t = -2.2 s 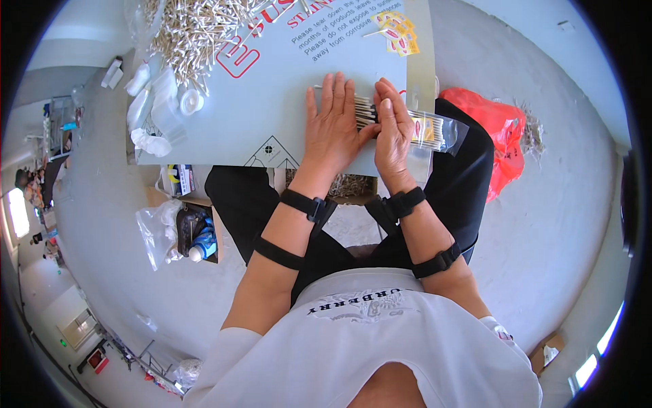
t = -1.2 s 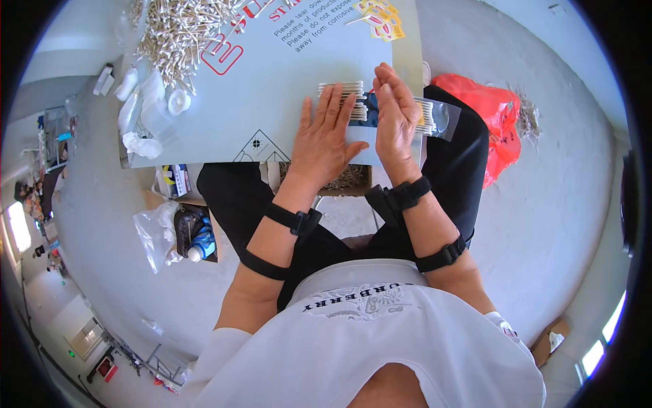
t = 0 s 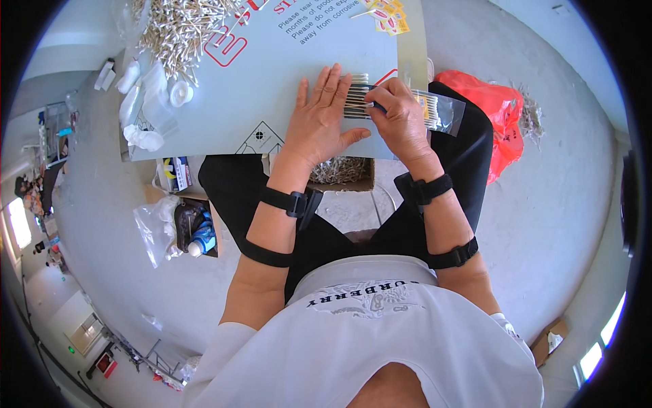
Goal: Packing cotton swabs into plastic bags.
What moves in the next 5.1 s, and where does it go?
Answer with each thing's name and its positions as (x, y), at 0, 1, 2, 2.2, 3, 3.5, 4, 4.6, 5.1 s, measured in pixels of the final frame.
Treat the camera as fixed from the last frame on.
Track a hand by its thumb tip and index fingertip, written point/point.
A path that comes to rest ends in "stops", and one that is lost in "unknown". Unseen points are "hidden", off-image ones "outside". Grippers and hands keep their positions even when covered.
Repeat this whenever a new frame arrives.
clear plastic swab bag with yellow label: (435, 112) (435, 112) (435, 112) (435, 112) hidden hidden (421, 107) (433, 107) (427, 109)
bunch of cotton swabs: (354, 97) (356, 98) (363, 100) (363, 99) (386, 102) (392, 104) (388, 103) hidden hidden
left hand: (366, 131)/(347, 75) (363, 120)/(347, 74) (367, 115)/(354, 74) (370, 122)/(356, 79) (392, 126)/(384, 82) (397, 130)/(391, 87) (379, 82)/(375, 61) (406, 85)/(398, 64) (393, 95)/(380, 70)
right hand: (372, 109)/(371, 102) (376, 98)/(374, 93) (375, 113)/(379, 72) (376, 119)/(373, 82) unknown

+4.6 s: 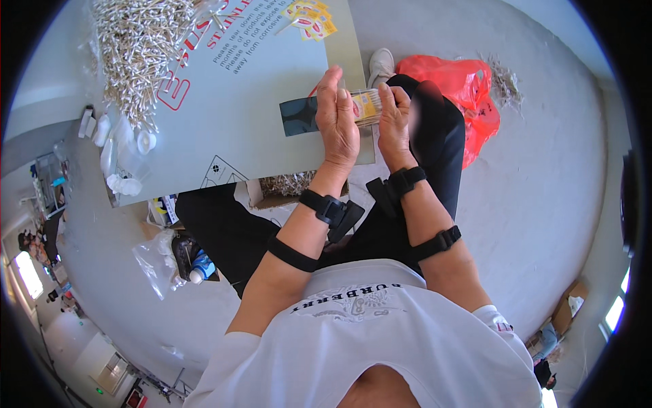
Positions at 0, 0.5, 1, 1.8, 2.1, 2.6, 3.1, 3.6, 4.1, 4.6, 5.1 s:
clear plastic swab bag with yellow label: (369, 106) (364, 109) (365, 108) (374, 105) (362, 94) stops
left hand: (340, 90)/(332, 69) (325, 104)/(314, 80) (352, 101)/(331, 74) (206, 81)/(187, 73) (198, 62)/(186, 62) (150, 57)/(137, 49) (175, 46)/(142, 42) (148, 38)/(140, 44) (193, 38)/(156, 37) (161, 41)/(147, 31) (206, 107)/(200, 99)
right hand: (380, 84)/(377, 96) (396, 86)/(384, 94) (384, 87)/(376, 100) (338, 95)/(340, 86) (255, 66)/(262, 60) (227, 39)/(233, 14) (252, 44)/(254, 27) (244, 52)/(246, 32) (241, 53)/(241, 35) (242, 53)/(240, 38) (231, 75)/(218, 76)

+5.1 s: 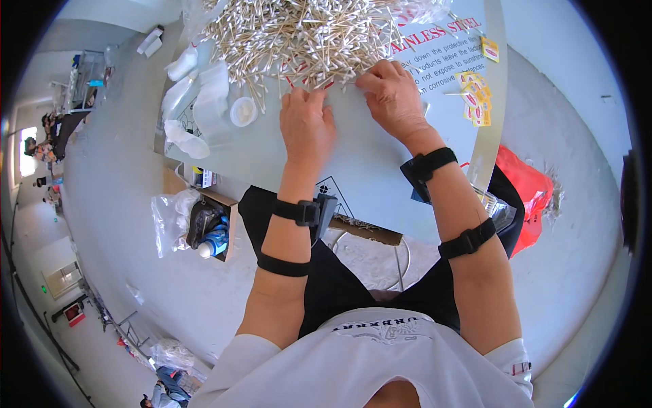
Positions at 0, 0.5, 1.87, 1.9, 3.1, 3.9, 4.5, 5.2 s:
bunch of cotton swabs: hidden hidden hidden hidden (408, 115) (403, 135) (395, 152) (392, 156)
left hand: (329, 110)/(328, 99) (332, 116)/(343, 92) (388, 152)/(394, 145) (383, 148)/(390, 140) (397, 161)/(394, 143) (396, 153)/(405, 128) (390, 167)/(392, 154) (357, 102)/(359, 81)
right hand: (371, 94)/(358, 87) (376, 96)/(360, 81) (419, 165)/(424, 147) (418, 161)/(423, 143) (449, 116)/(451, 104) (413, 141)/(415, 134) (406, 155)/(409, 146) (402, 162)/(413, 147)

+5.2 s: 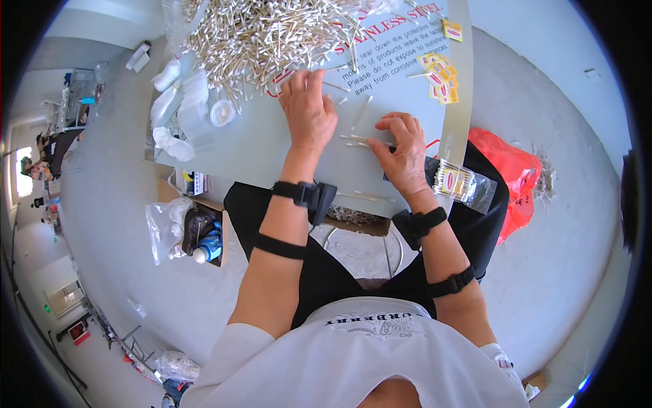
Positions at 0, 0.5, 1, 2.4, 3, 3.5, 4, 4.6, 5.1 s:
bunch of cotton swabs: (362, 142) (367, 141) (371, 151) (366, 168) (366, 166) (367, 168) (370, 168) stops
left hand: (325, 95)/(324, 75) (321, 106)/(322, 92) (354, 153)/(363, 145) (349, 148)/(354, 141) (349, 149)/(352, 149) (345, 170)/(353, 153) (350, 171)/(359, 160) (362, 169)/(366, 157) (330, 111)/(326, 92)
right hand: (372, 146)/(381, 130) (381, 188)/(384, 177) (395, 177)/(402, 162) (388, 161)/(392, 146) (393, 162)/(397, 149) (395, 185)/(401, 172) (392, 181)/(399, 172) (392, 173)/(400, 158) (376, 133)/(380, 112)

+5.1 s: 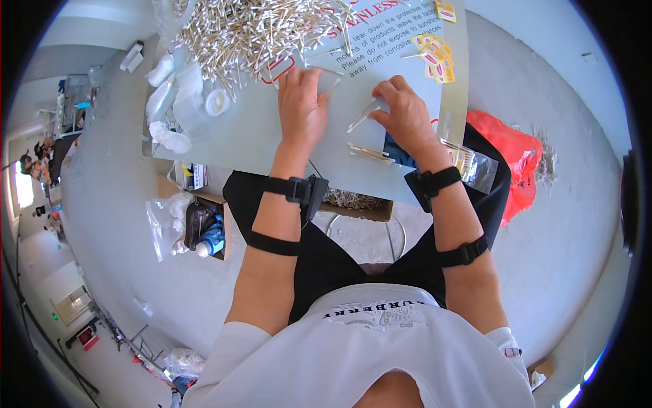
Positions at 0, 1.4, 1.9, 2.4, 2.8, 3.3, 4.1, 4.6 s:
bunch of cotton swabs: (371, 154) (371, 154) (371, 154) (371, 154) (371, 154) (379, 142) (383, 137) (392, 133)
left hand: (326, 95)/(322, 76) (351, 106)/(351, 98) (309, 46)/(305, 40) (347, 65)/(349, 60) (358, 110)/(358, 105) (386, 163)/(380, 116) (385, 134)/(364, 94) (393, 148)/(382, 107)
right hand: (374, 116)/(378, 94) (378, 87)/(388, 87) (350, 51)/(361, 51) (367, 81)/(372, 79) (415, 97)/(417, 93) (418, 140)/(417, 119) (432, 119)/(425, 100) (424, 106)/(415, 94)

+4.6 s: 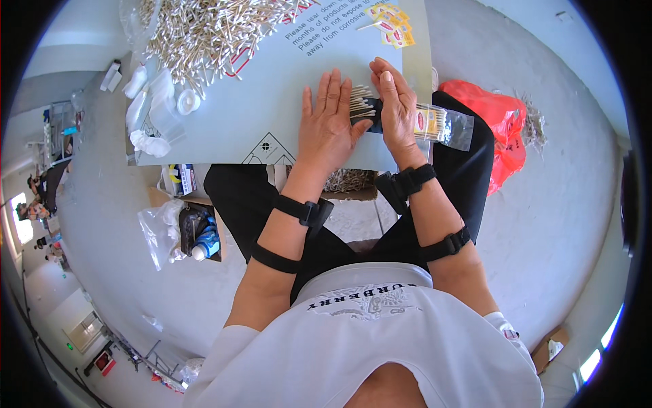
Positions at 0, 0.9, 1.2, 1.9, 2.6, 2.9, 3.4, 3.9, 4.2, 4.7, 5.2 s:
bunch of cotton swabs: (358, 104) (351, 102) (361, 98) (360, 108) (366, 104) (362, 106) (359, 103) (363, 110) (366, 111) (384, 113) (401, 115)
left hand: (363, 120)/(344, 81) (347, 124)/(346, 104) (358, 114)/(348, 82) (345, 94)/(328, 67) (372, 123)/(356, 80) (366, 122)/(338, 79) (327, 91)/(305, 65) (354, 94)/(330, 61) (368, 132)/(358, 90) unknown
right hand: (385, 72)/(376, 63) (393, 78)/(382, 72) (379, 72)/(367, 59) (397, 88)/(386, 70) (400, 81)/(390, 67) (401, 84)/(390, 68) (395, 77)/(387, 61) (388, 88)/(387, 71) (380, 126)/(374, 96) (410, 122)/(422, 91) unknown

